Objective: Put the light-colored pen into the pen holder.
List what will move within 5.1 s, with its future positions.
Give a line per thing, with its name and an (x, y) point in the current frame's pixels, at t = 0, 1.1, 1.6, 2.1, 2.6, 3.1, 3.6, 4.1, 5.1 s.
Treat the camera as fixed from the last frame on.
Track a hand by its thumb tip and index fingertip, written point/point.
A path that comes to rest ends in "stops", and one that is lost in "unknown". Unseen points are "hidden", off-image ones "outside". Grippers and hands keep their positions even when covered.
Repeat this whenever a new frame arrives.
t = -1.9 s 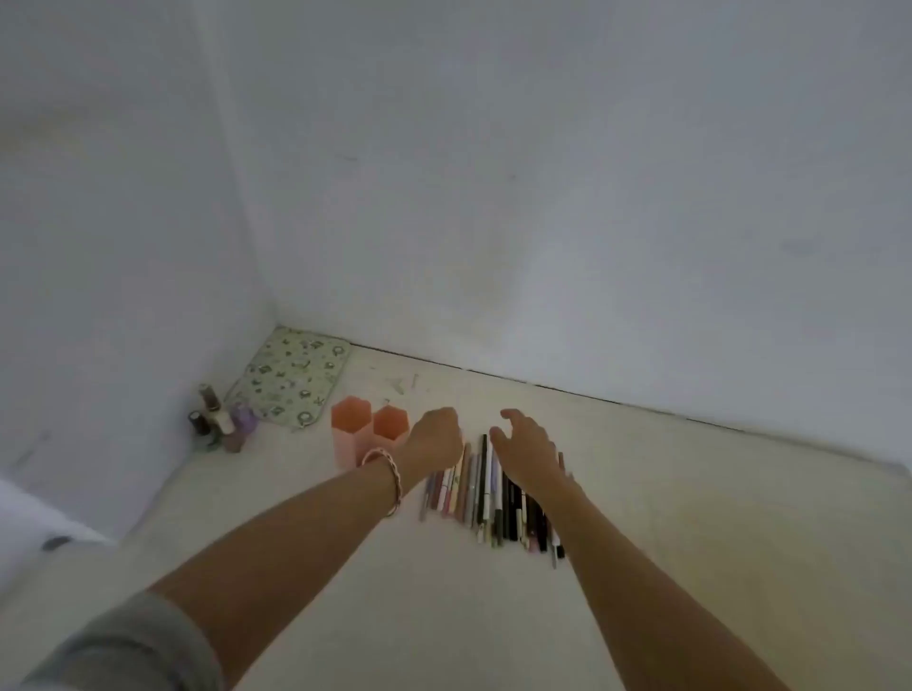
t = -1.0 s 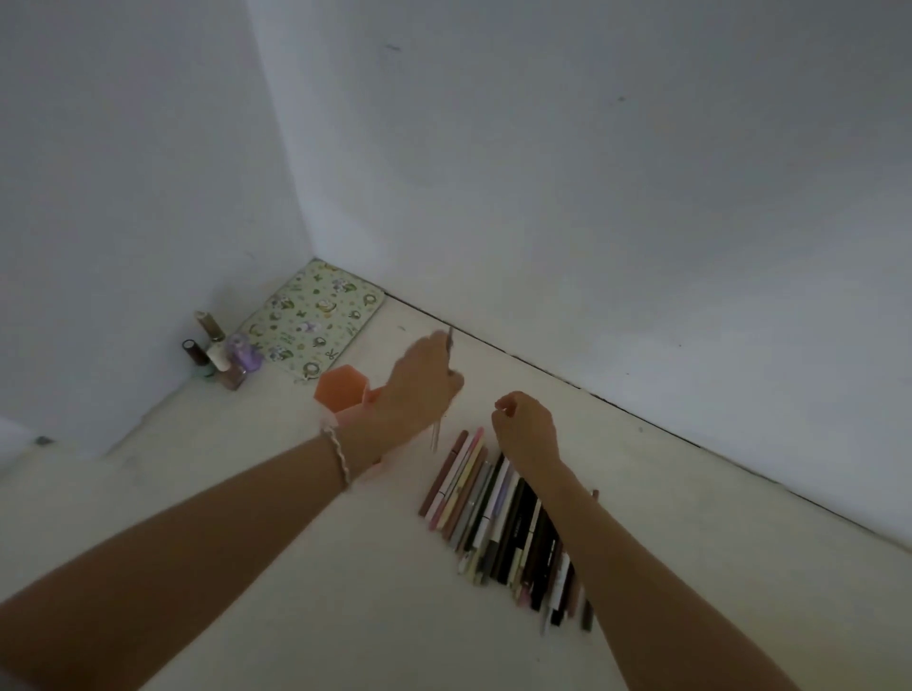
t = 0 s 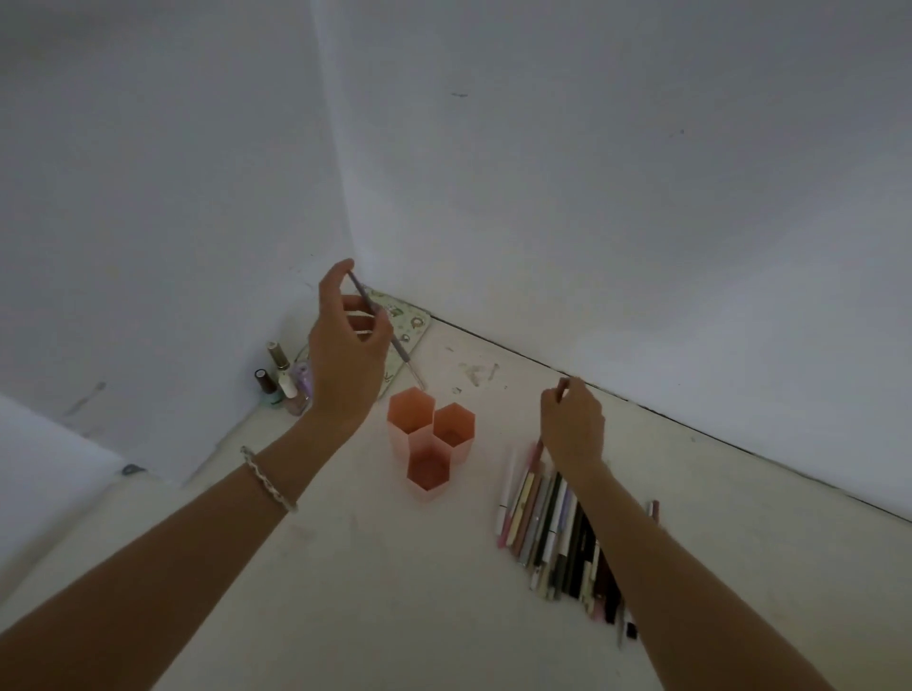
slim gray pen with silver tip: (388, 331) (401, 404) stops
dark red pen: (546, 432) (418, 406) (418, 406) (418, 406) (418, 406) hidden hidden hidden hidden
white pen with pinkish tint: (507, 493) (507, 493) (499, 426) (487, 338) (395, 338) (406, 425) stops
slim pink pen: (513, 506) (513, 506) (513, 506) (510, 518) (519, 378) (427, 378) hidden hidden hidden
pale gold pen: (520, 509) (520, 509) (520, 509) (520, 509) (520, 509) (520, 509) (520, 509) (525, 503) (397, 365)
rose-brown pen: (529, 511) (529, 511) (529, 511) (529, 511) (529, 511) (529, 511) (529, 511) (529, 511) (524, 389)
left hand: (382, 308)/(353, 264) (521, 417)/(531, 410) (530, 446)/(520, 418) (495, 352)/(497, 298) (404, 346)/(395, 300) (357, 322)/(369, 301) (528, 452)/(531, 437) (536, 459)/(522, 449) (401, 371)/(400, 329)
right hand: (558, 393)/(555, 400) (559, 371)/(556, 355) (583, 411)/(574, 397) (537, 440)/(535, 434) (569, 330)/(574, 322) (465, 349)/(464, 339) (579, 386)/(571, 370) (585, 424)/(576, 412) (555, 349)/(561, 336)

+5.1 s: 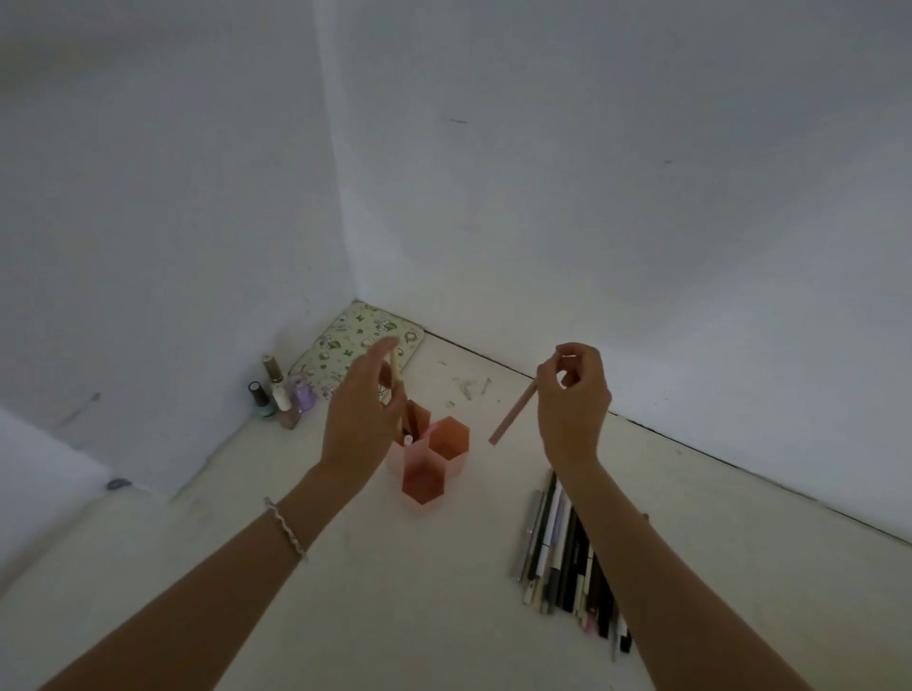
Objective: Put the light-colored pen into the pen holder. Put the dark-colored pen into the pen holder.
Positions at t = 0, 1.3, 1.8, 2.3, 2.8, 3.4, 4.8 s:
thick light gray pen: (527, 533) hidden (527, 403) (488, 351) (396, 392) hidden hidden
slim black pencil: (542, 524) (542, 524) (537, 541) (552, 469) (510, 382) hidden hidden
beige double-ended pen: hidden hidden hidden (508, 504) (508, 504) (508, 504) (437, 350)
slim white fine-tipped pen: hidden hidden hidden hidden (495, 547) (495, 547) (537, 438)
left hand: (397, 386)/(398, 344) (532, 509)/(520, 465) (525, 390)/(522, 349) (486, 332)/(475, 291) (399, 398)/(403, 376) (430, 376)/(441, 352) (440, 340)/(419, 283)
right hand: (549, 365)/(555, 352) (607, 444)/(598, 425) (556, 467)/(555, 461) (582, 416)/(570, 412) (570, 345)/(564, 332) (482, 387)/(474, 365) (538, 422)/(545, 393)

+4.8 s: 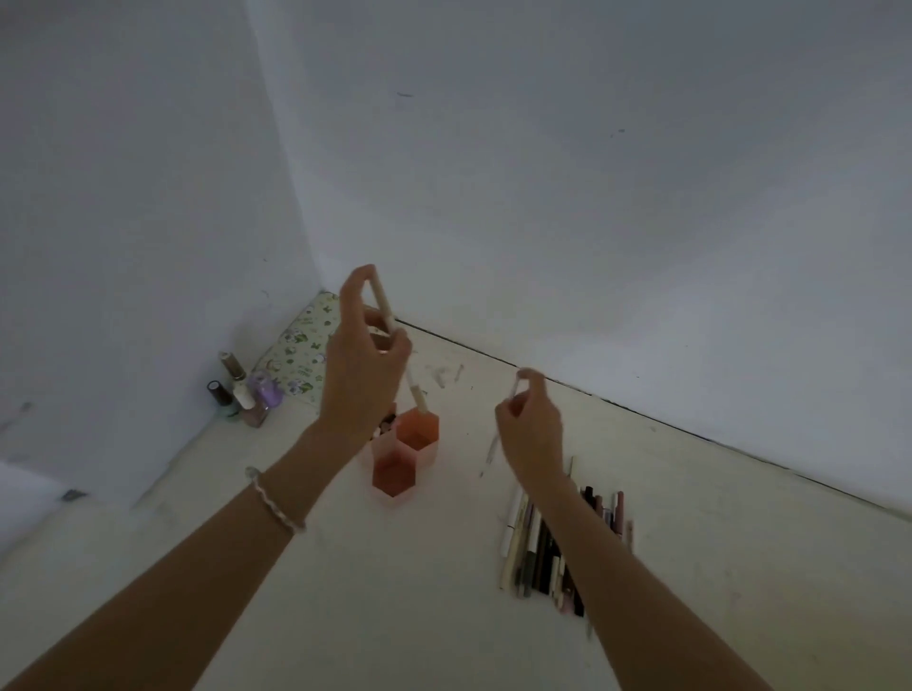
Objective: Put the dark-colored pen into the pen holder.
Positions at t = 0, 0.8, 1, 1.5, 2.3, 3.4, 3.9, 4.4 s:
beige double-ended pen: (396, 339) (366, 392) (366, 392) (366, 392) (366, 392) hidden hidden hidden
slim white fine-tipped pen: (500, 425) (365, 409) hidden hidden hidden hidden hidden hidden
white pen: (512, 521) (512, 521) (512, 503) (514, 463) (517, 408) (353, 392) hidden hidden
pale yellow pen: (512, 556) (512, 556) (512, 556) (512, 556) (532, 559) (471, 384) (411, 390) (372, 393)
left hand: (399, 329)/(372, 270) (327, 336)/(344, 327) (408, 366)/(422, 349) (516, 487)/(514, 472) (506, 405)/(486, 341) (368, 377)/(369, 355) (351, 351)/(362, 325) (531, 506)/(518, 495)
right hand: (508, 407)/(514, 377) (394, 394)/(386, 381) (466, 401)/(454, 375) (592, 438)/(579, 415) (519, 478)/(529, 493) (498, 359)/(504, 338) (398, 403)/(390, 384) (589, 427)/(574, 407)

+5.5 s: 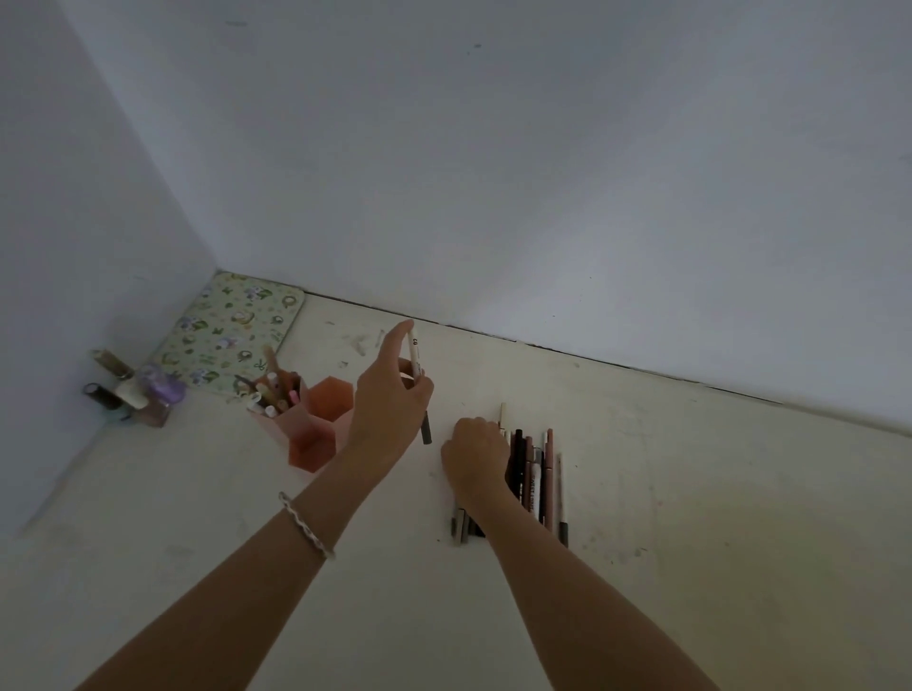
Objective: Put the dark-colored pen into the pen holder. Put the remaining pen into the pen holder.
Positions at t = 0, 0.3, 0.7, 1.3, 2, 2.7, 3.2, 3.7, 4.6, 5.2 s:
white pen with dark gray cap: (420, 388) (271, 331) hidden hidden hidden hidden hidden hidden hidden hidden
slim lavender pen: (446, 408) (443, 389) (351, 319) hidden hidden hidden hidden hidden hidden hidden
silver pen with black band: (456, 523) (456, 523) (456, 523) (456, 523) (461, 519) (415, 404) (301, 344) (189, 310) hidden hidden
gray-taupe pen: (465, 524) (465, 524) (465, 524) (465, 524) (465, 524) (465, 524) (429, 449) (367, 321) hidden hidden
left hand: (423, 373)/(412, 320) (283, 297)/(262, 263) (253, 356)/(252, 350) (340, 349)/(350, 327) (465, 471)/(456, 460) (421, 397)/(395, 330) (327, 337)/(282, 271) (238, 301)/(177, 246) (385, 385)/(393, 368) (482, 472)/(466, 462)
right hand: (460, 441)/(457, 451) (456, 353)/(458, 357) (398, 301)/(406, 278) (399, 349)/(387, 327) (535, 387)/(517, 378) (468, 444)/(465, 446) (435, 445)/(432, 419) (427, 300)/(430, 273) (430, 373)/(415, 342) (564, 410)/(547, 390)

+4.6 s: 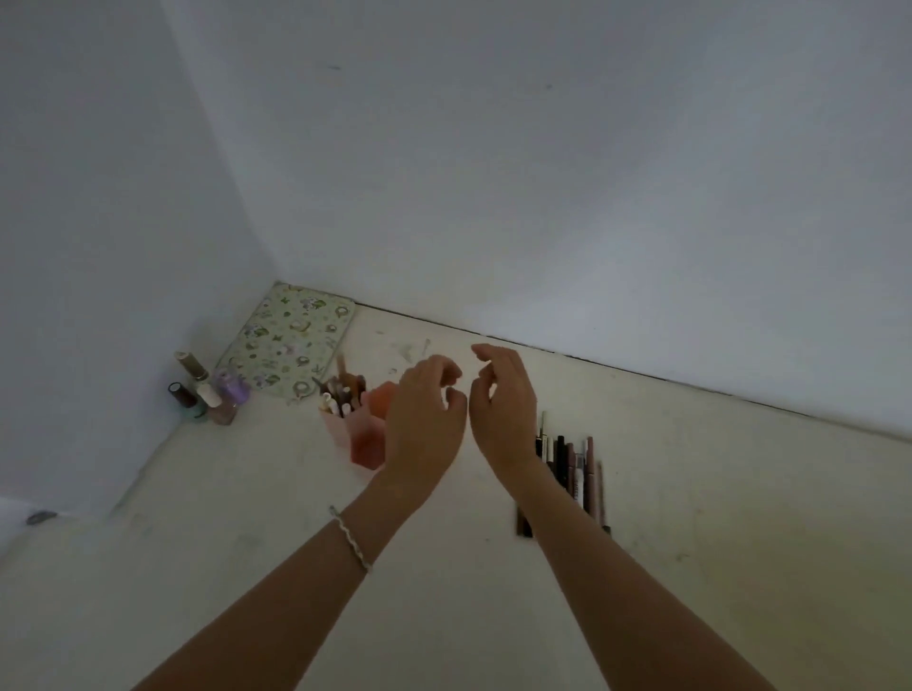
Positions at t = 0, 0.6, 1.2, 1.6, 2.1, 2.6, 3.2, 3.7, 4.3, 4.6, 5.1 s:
olive-brown pen: (520, 519) (517, 515) (500, 414) (505, 402) (343, 342) hidden hidden hidden hidden hidden hidden
thick black pen: (532, 492) (532, 492) (532, 492) (523, 477) (491, 354) (383, 351) (357, 390) (357, 390) hidden hidden hidden
black pen with clear cap: (528, 495) (528, 495) (528, 495) (528, 495) (528, 495) (528, 495) (528, 495) (515, 482) (506, 414) (412, 332) (347, 367)
slim cream pen: (545, 454) (545, 454) (545, 454) (545, 454) (545, 454) (545, 454) (545, 454) (545, 454) (547, 434) (556, 375) (450, 334)
left hand: (449, 388)/(456, 373) (528, 477)/(512, 467) (496, 399)/(478, 361) (501, 387)/(487, 345) (340, 327)/(323, 295) (279, 335)/(295, 331) (302, 334)/(317, 320) (521, 459)/(502, 444) (508, 398)/(508, 361) (399, 318)/(381, 277) (339, 354)/(336, 324)
right hand: (490, 378)/(476, 350) (613, 417)/(596, 398) (542, 424)/(539, 431) (520, 415)/(517, 422) (516, 320)/(515, 306) (406, 321)/(400, 307) (373, 388)/(360, 373) (589, 370)/(572, 351) (552, 420)/(549, 417) (576, 331)/(576, 319) (488, 285)/(492, 270)

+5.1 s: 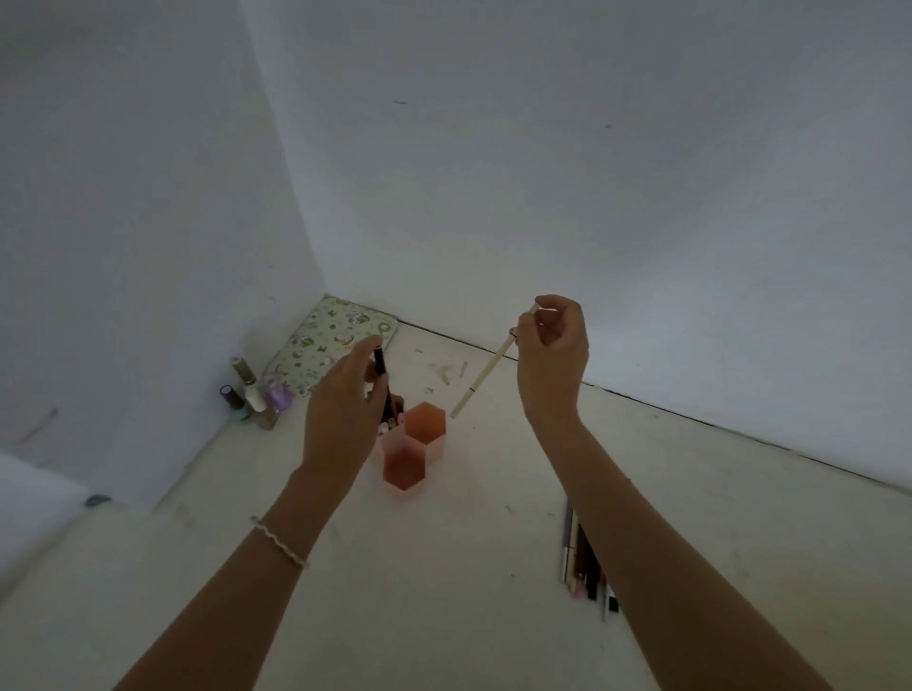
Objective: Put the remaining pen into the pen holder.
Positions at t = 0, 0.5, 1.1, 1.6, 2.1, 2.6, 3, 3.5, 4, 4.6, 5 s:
black pen with clear cap: (386, 388) (382, 406) hidden hidden hidden hidden hidden hidden hidden hidden hidden
slim cream pen: (492, 365) (419, 353) hidden hidden hidden hidden hidden hidden hidden hidden hidden
slim gray pen with silver ends: (566, 541) (566, 541) (569, 526) (572, 517) (541, 470) (494, 390) (418, 395) stops
slim champagne-gold pen: (573, 550) (573, 550) (573, 550) (573, 550) (573, 550) (572, 475) (507, 370) (437, 396) (430, 401) stops
slim beige pen: hidden hidden hidden hidden hidden hidden hidden (575, 486) (582, 525) (582, 510) (551, 430)
dark brown pen with pale cap: (588, 527) (588, 527) (588, 527) (588, 527) (588, 527) (588, 527) (588, 527) (588, 527) (588, 527) (571, 540) (575, 529)
left hand: (380, 373)/(379, 343) (293, 342)/(305, 322) (509, 436)/(518, 412) (568, 503)/(558, 500) (537, 456)/(536, 461) (487, 367)/(477, 321) (423, 366)/(421, 350) (398, 331)/(403, 302) (584, 497)/(570, 489) (566, 500)/(561, 494) (545, 402)/(538, 359)
right hand: (532, 316)/(537, 302) (458, 317)/(465, 302) (544, 386)/(535, 363) (658, 438)/(648, 419) (600, 445)/(601, 459) (575, 416)/(578, 426) (554, 324)/(549, 321) (455, 371)/(446, 365) (622, 413)/(609, 402) (628, 429)/(609, 419) (582, 471)/(586, 484)

